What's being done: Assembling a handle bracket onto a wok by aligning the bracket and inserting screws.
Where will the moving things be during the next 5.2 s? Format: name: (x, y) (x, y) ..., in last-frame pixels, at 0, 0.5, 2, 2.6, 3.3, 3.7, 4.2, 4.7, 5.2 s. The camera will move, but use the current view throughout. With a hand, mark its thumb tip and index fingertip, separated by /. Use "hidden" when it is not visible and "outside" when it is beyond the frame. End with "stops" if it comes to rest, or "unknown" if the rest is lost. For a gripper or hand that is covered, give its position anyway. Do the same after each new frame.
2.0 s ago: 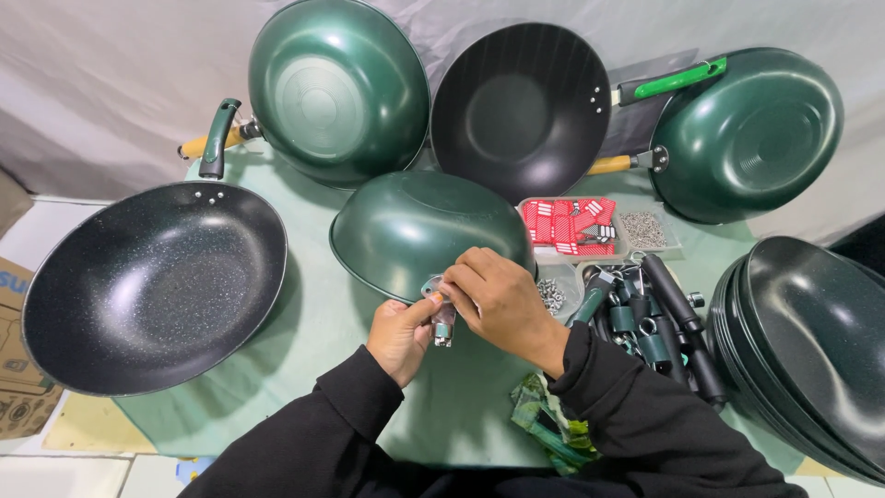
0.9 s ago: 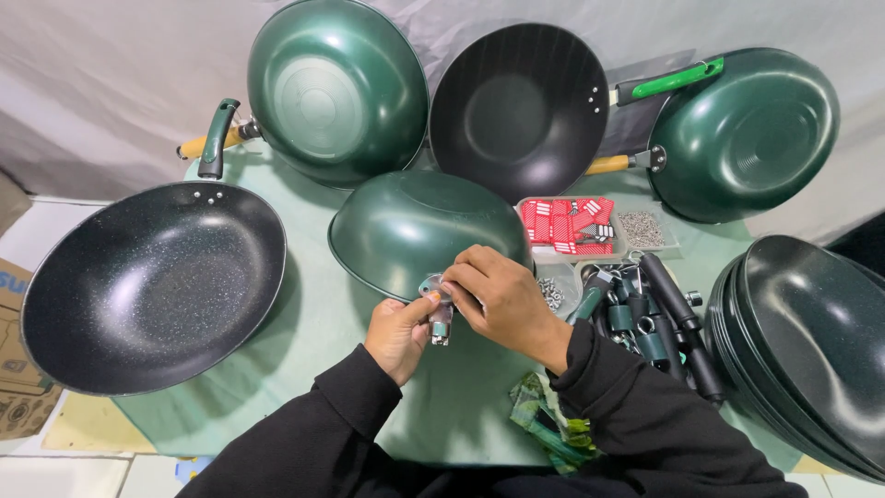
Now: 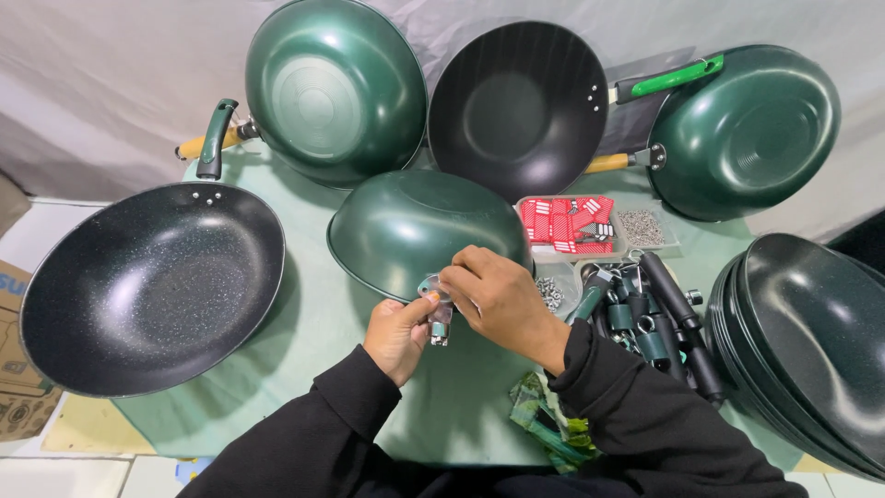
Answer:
right hand: (445, 283)/(445, 280) (445, 281)/(447, 279) (460, 263)/(463, 265) (445, 282)/(445, 281) (446, 280)/(446, 279) (444, 282)/(449, 279) (440, 280)/(453, 277) (450, 274)/(461, 276) (448, 282)/(449, 276)

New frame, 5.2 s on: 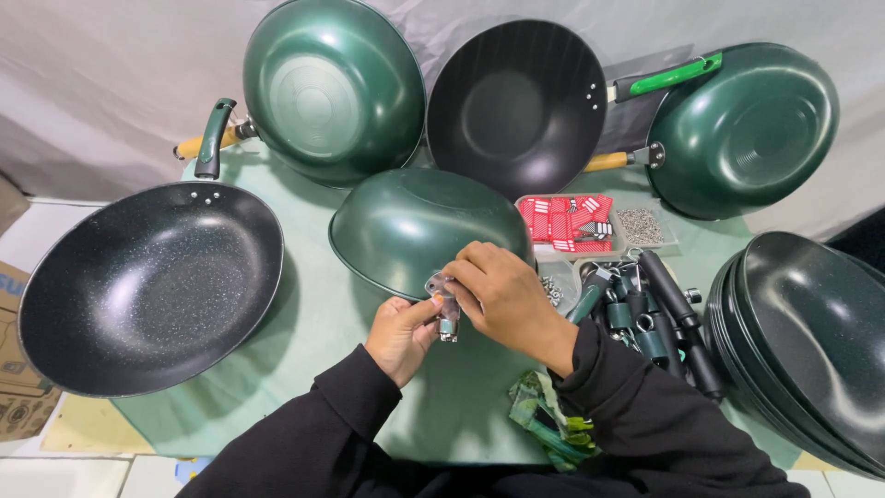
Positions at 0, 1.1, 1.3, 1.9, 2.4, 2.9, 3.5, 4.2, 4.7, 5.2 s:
left hand: (444, 303)/(444, 293) (445, 288)/(437, 297) (444, 285)/(440, 289) (444, 285)/(440, 287) (442, 287)/(437, 288) (442, 293)/(437, 286) (445, 290)/(441, 288) stops
right hand: (446, 282)/(447, 276) (557, 199)/(556, 199) (571, 223)/(571, 225) (529, 280)/(537, 270) (531, 276)/(534, 274) (530, 281)/(534, 276) (538, 282)/(540, 277) (467, 357)/(468, 349) (453, 338)/(450, 328) (479, 372)/(476, 364)

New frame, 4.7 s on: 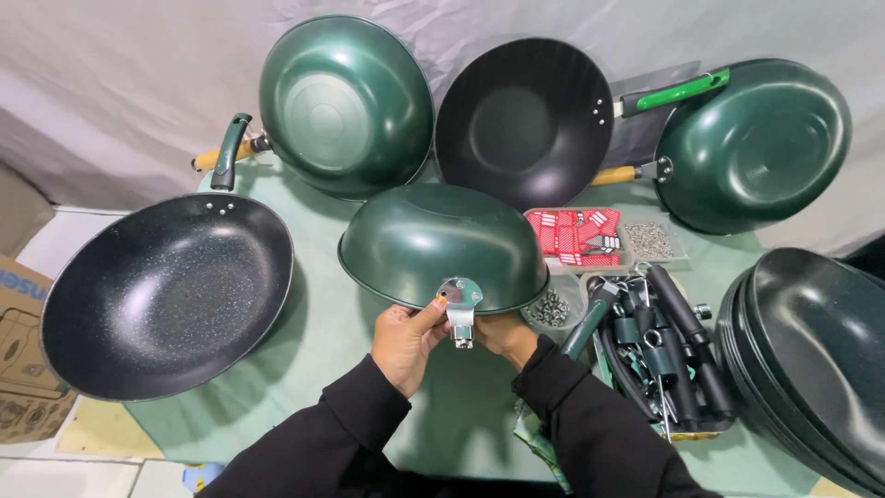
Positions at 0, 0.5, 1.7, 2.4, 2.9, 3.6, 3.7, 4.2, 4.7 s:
right hand: (461, 349)/(458, 340) (487, 384)/(484, 376) (497, 433)/(494, 425) (482, 371)/(480, 364) (580, 287)/(578, 286) (552, 301)/(557, 298) (547, 302)/(554, 295) (536, 301)/(542, 287) (542, 299)/(546, 288)

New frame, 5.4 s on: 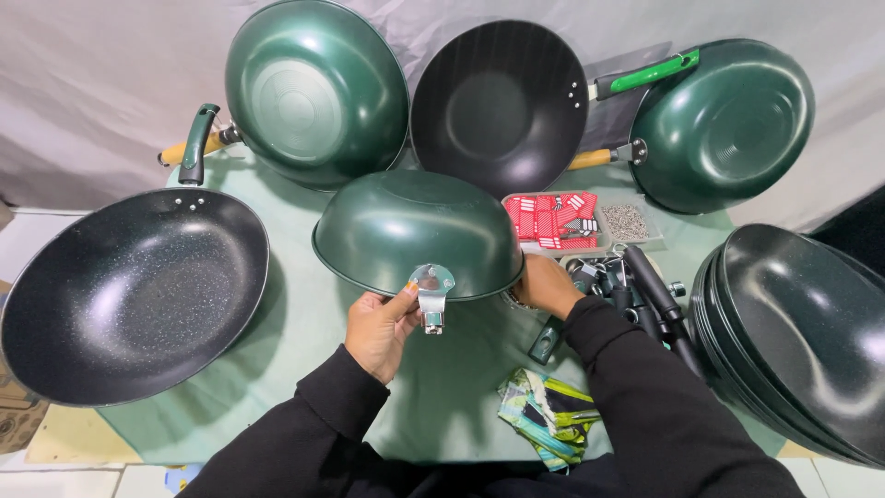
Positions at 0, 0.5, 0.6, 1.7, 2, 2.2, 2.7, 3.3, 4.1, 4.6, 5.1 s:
silver metal handle bracket: (433, 296) (435, 295) (435, 295) (440, 313) (440, 315) (439, 315) (440, 316) (439, 316) (438, 314) (438, 301) (438, 312)
right hand: (515, 281)/(519, 277) (524, 220)/(524, 210) (503, 227)/(501, 212) (421, 282)/(431, 289) (422, 282)/(429, 288) (419, 282)/(429, 286) (419, 282)/(432, 290) (413, 284)/(438, 285) (419, 282)/(432, 286) (437, 262)/(433, 252) (424, 284)/(428, 280)

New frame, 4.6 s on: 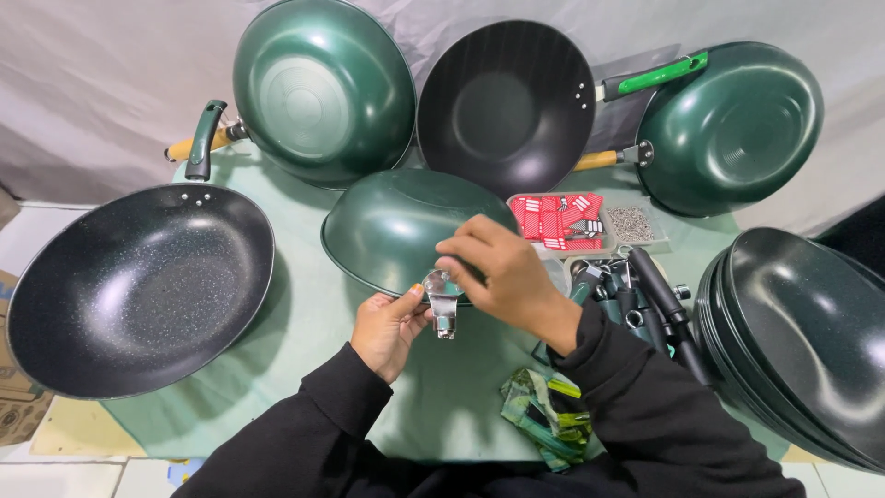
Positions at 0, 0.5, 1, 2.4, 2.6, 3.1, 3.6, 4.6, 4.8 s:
right hand: (443, 262)/(439, 252) (430, 284)/(434, 280) (419, 287)/(434, 283) (426, 280)/(431, 283) (423, 283)/(431, 280) (426, 278)/(439, 274) (448, 253)/(448, 252) (419, 284)/(435, 279) (421, 284)/(437, 280)

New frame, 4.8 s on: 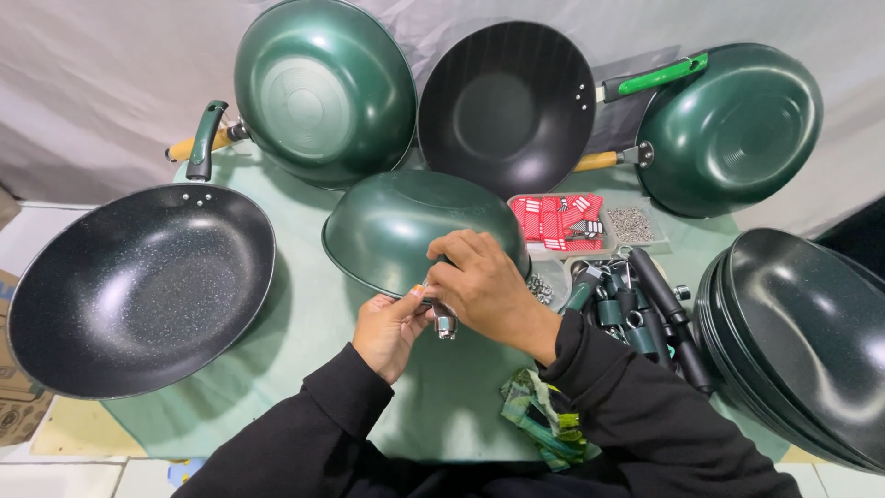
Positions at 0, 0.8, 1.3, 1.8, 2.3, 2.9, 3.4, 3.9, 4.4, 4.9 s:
right hand: (422, 284)/(438, 280) (428, 278)/(428, 277) (421, 283)/(429, 281) (425, 282)/(441, 278) (440, 262)/(441, 261) (428, 281)/(430, 280) (421, 285)/(437, 281) (447, 255)/(450, 253) (422, 283)/(428, 283) (419, 284)/(431, 280)

